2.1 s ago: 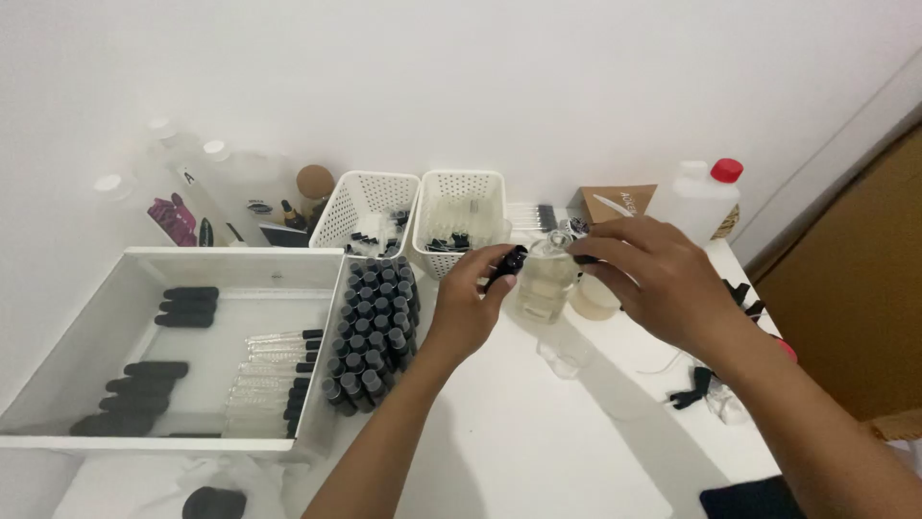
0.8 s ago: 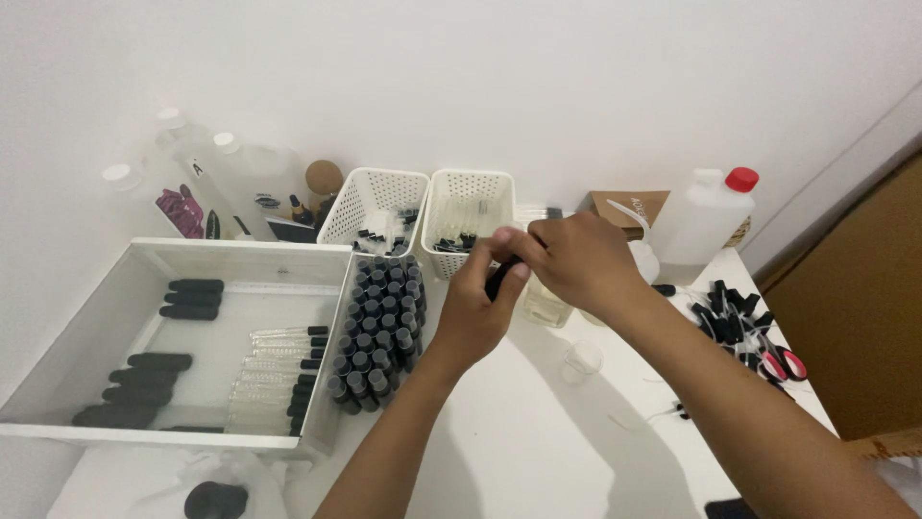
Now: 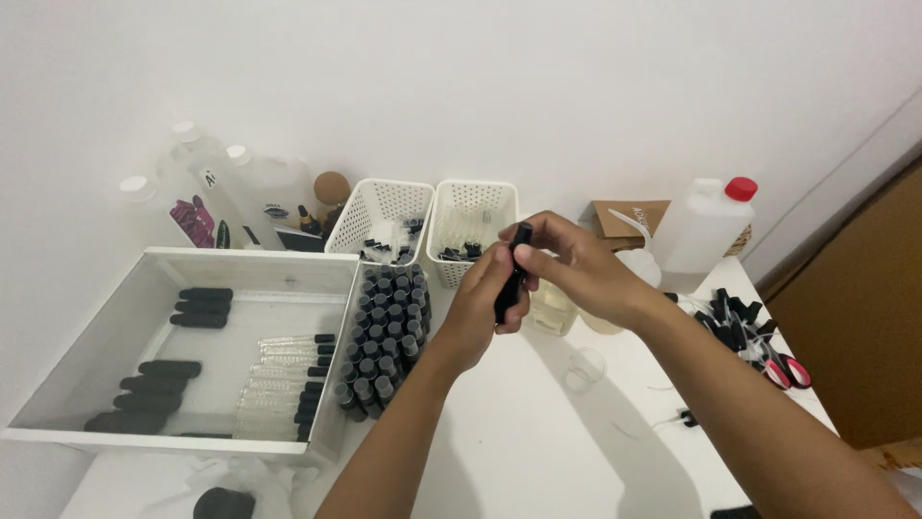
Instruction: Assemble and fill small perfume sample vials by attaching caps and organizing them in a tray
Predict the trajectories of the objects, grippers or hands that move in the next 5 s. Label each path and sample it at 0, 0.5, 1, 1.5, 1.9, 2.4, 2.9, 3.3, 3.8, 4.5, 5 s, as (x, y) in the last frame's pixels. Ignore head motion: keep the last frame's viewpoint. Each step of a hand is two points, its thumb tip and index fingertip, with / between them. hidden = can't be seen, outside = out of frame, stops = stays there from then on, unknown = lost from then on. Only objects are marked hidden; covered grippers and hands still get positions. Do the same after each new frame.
black perfume vial: (509, 291) (507, 294) (503, 296) (517, 268) (510, 251) (536, 238) (551, 258) (543, 275) (517, 311) (501, 344) (436, 379)
black spray pump head: (521, 238) (525, 239) (518, 242) (530, 235) (521, 224) (553, 192) (564, 212) (533, 229) (501, 278) (480, 307) (429, 354)
small clear vial cap: hidden hidden hidden hidden hidden hidden hidden (424, 182) (494, 268) (476, 301) (429, 351)
left hand: (502, 242)/(528, 264) (505, 249)/(531, 266) (500, 260)/(525, 275) (528, 274)/(531, 259) (516, 256)/(507, 251) (409, 233)/(403, 218) (401, 222)/(402, 221) (422, 185)/(424, 179) (504, 289)/(500, 261) (481, 313)/(492, 294) (432, 361)/(438, 347)
right hand: (519, 250)/(510, 245) (523, 255)/(509, 244) (516, 264)/(493, 251) (517, 252)/(498, 248) (507, 246)/(497, 228) (547, 199)/(535, 201) (559, 221)/(544, 222) (538, 237)/(519, 240) (510, 253)/(500, 304) (498, 280)/(456, 328) (571, 385)/(549, 379)

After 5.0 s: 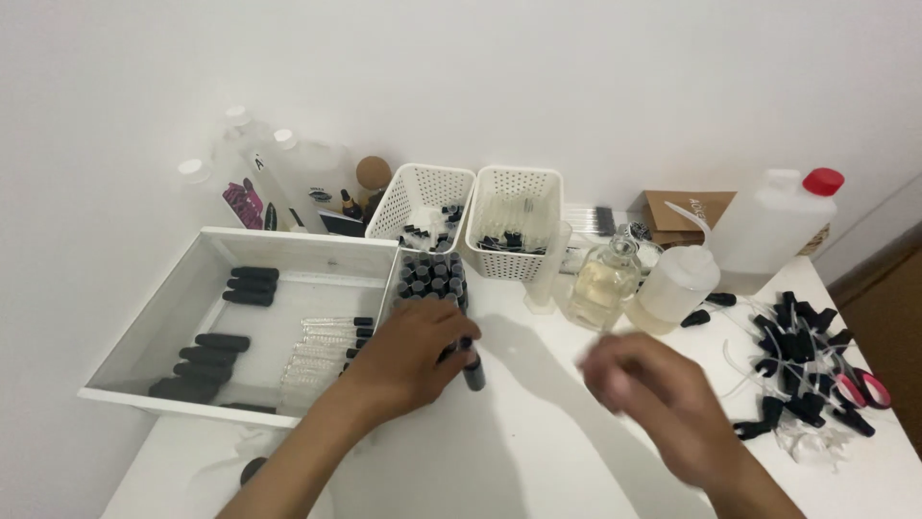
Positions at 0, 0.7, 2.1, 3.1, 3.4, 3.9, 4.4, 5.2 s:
glass bottle of pale yellow perfume: (604, 284) (604, 284) (604, 284) (598, 296) (617, 285) (618, 287) (631, 293) (634, 289)
left hand: (469, 352)/(476, 338) (437, 364)/(445, 347) (543, 300)/(533, 282) (544, 325)/(535, 307) stops

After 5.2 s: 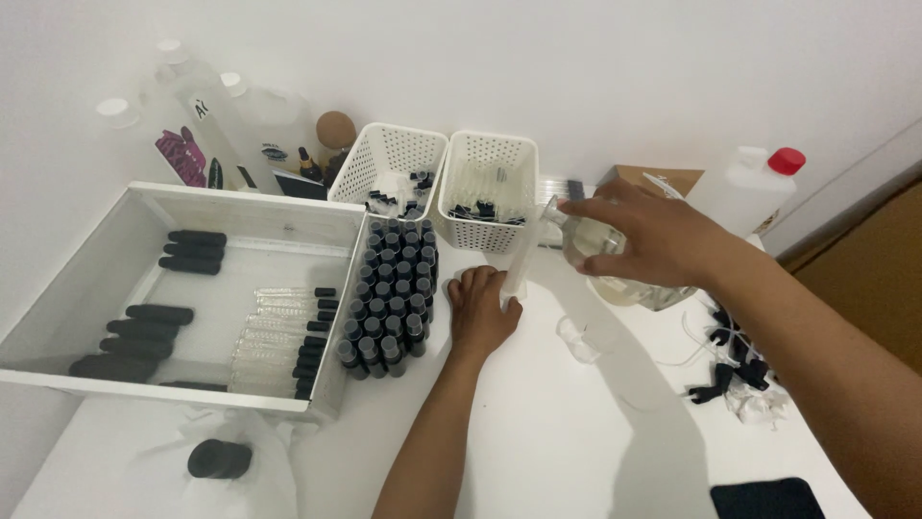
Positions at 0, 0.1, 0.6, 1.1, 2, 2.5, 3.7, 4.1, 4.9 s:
glass bottle of pale yellow perfume: (617, 258) (616, 258) (619, 258) (620, 257) (618, 253) (620, 255) (622, 255) (623, 252) (582, 250)
right hand: (580, 265)/(566, 210) (582, 266)/(566, 210) (584, 267)/(567, 211) (584, 266)/(567, 210) (585, 267)/(567, 210) (585, 267)/(568, 210) (586, 263)/(568, 209) (588, 267)/(570, 209) (577, 272)/(599, 213)

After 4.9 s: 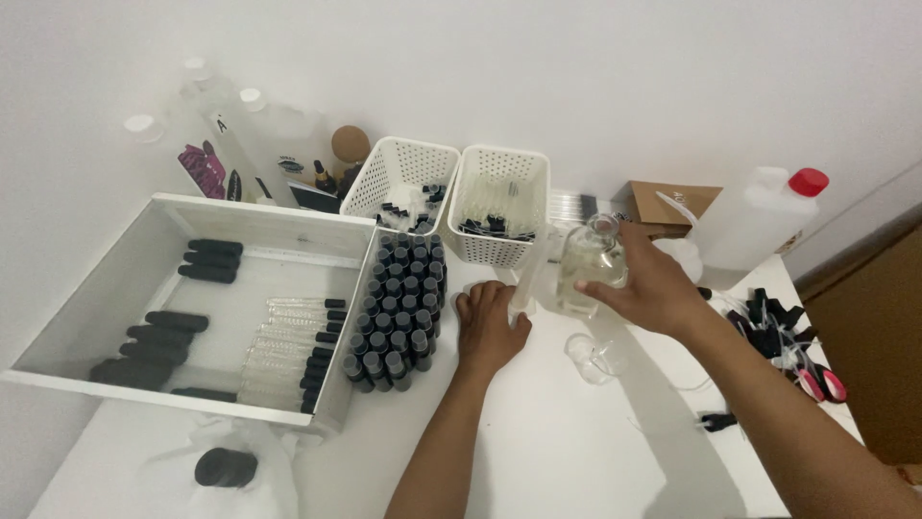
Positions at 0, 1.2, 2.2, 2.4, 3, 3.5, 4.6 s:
plastic squeeze bottle with bent spout: (674, 264) (661, 277) (655, 307) (659, 307) (676, 306) (676, 307) (693, 288)
left hand: (521, 317)/(514, 295) (527, 315)/(516, 294) (526, 316)/(517, 297) (526, 316)/(517, 297) (526, 316)/(517, 297) (526, 316)/(517, 295) (503, 311)/(506, 294)
right hand: (584, 292)/(609, 232) (631, 286)/(693, 262) (631, 313)/(669, 252) (631, 311)/(669, 251) (654, 312)/(686, 254) (653, 311)/(684, 254) (671, 301)/(742, 272)

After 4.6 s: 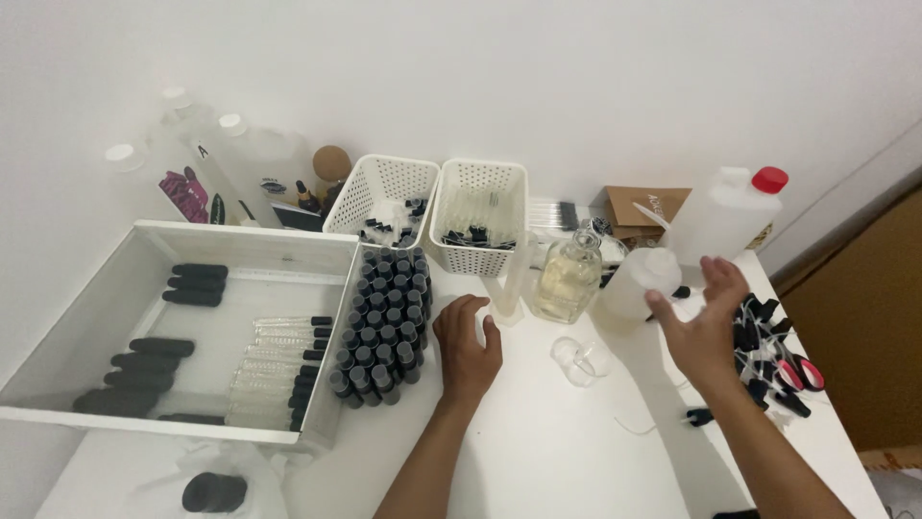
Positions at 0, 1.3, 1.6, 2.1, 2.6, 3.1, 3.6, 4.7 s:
clear graduated cylinder: (514, 278) (528, 267) (539, 269) (538, 270) (537, 270) (537, 268) (535, 270) (536, 280)
small clear beaker: (586, 365) (492, 311) (513, 302) stops
left hand: (487, 320)/(489, 303) (513, 318)/(482, 285) (532, 317)/(502, 282) (530, 321)/(500, 285) (527, 324)/(498, 290) (525, 324)/(495, 290) (523, 325)/(495, 292) (531, 326)/(506, 291)
right hand: (649, 300)/(714, 268) (550, 263)/(531, 253) (559, 271)/(549, 270) (555, 271)/(553, 277) (555, 270)/(551, 272) (553, 273)/(547, 274) (553, 270)/(550, 272) (540, 292)/(542, 287)

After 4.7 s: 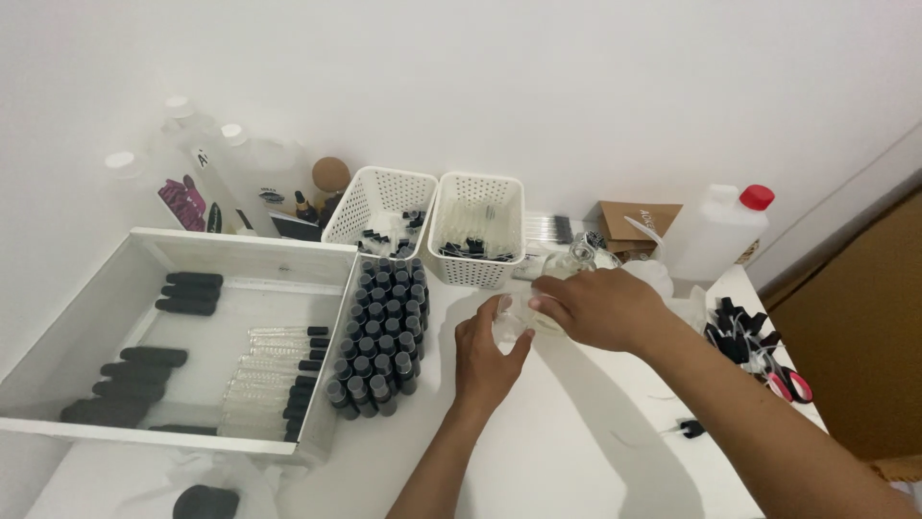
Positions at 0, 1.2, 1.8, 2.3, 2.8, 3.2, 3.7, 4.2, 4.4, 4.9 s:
clear graduated cylinder: (534, 290) (530, 271) (520, 259) stops
small clear beaker: (513, 319) (480, 339) (533, 335) (549, 343) (547, 339) (548, 341) (540, 331) (567, 283) (565, 280) (562, 269)
black perfume vial: (186, 306) (186, 306) (186, 306) (186, 306) (187, 303) (247, 302) (381, 300) (511, 314) (518, 308) (524, 293)
left hand: (529, 336)/(504, 301) (498, 348)/(470, 317) (538, 359)/(520, 309) (303, 294)/(294, 281) (208, 304)/(196, 305) (185, 290)/(139, 279) (393, 317)/(384, 287) (523, 316)/(521, 291) (529, 313)/(528, 286) (533, 300)/(531, 273)
right hand: (539, 301)/(540, 297) (521, 268)/(529, 251) (524, 353)/(528, 317) (537, 362)/(546, 330) (534, 356)/(547, 323) (537, 359)/(547, 327) (530, 349)/(535, 316) (563, 311)/(576, 256) (564, 303)/(573, 253) (567, 282)/(560, 237)

